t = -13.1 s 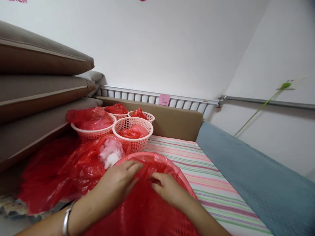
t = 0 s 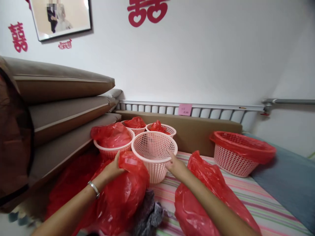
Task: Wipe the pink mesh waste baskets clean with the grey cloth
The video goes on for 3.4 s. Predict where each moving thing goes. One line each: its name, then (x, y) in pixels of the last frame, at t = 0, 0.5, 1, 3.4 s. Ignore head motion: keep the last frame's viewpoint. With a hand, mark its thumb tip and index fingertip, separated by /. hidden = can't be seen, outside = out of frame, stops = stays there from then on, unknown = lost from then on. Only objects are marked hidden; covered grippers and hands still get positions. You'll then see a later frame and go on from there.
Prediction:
pink mesh waste basket: (154, 155) (168, 156) (204, 160) (188, 159)
red trash bag with white waste: (123, 190) (124, 189) (144, 157) (146, 158)
filled red trash bag: (207, 200) (207, 200) (207, 200) outside
grey cloth: (150, 215) (150, 215) (150, 215) (140, 206)
left hand: (128, 168)/(122, 150) (133, 159)/(133, 161) (144, 123)/(143, 125) (142, 209)/(144, 198)
right hand: (168, 164)/(166, 151) (181, 161)/(181, 161) (213, 178)/(213, 178) outside

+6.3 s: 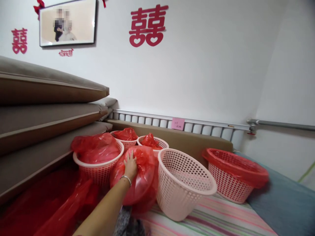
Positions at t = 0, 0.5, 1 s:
filled red trash bag: (136, 177) (132, 180) (126, 184)

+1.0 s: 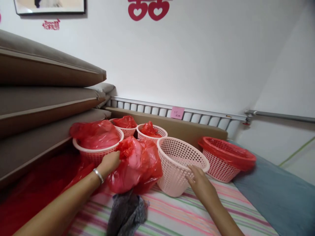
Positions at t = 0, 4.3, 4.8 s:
pink mesh waste basket: (180, 166) outside outside
grey cloth: (127, 212) (175, 213) outside
left hand: (124, 159)/(124, 154) outside/(203, 234) outside
right hand: (190, 173)/(188, 166) outside/(209, 221) outside

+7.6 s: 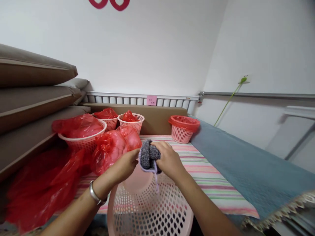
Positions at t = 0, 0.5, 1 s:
grey cloth: (149, 157) (184, 196) (152, 158)
left hand: (141, 161)/(150, 150) (128, 173)/(133, 160) unknown
right hand: (160, 158)/(151, 145) (183, 192)/(186, 177) (161, 161)/(156, 147)

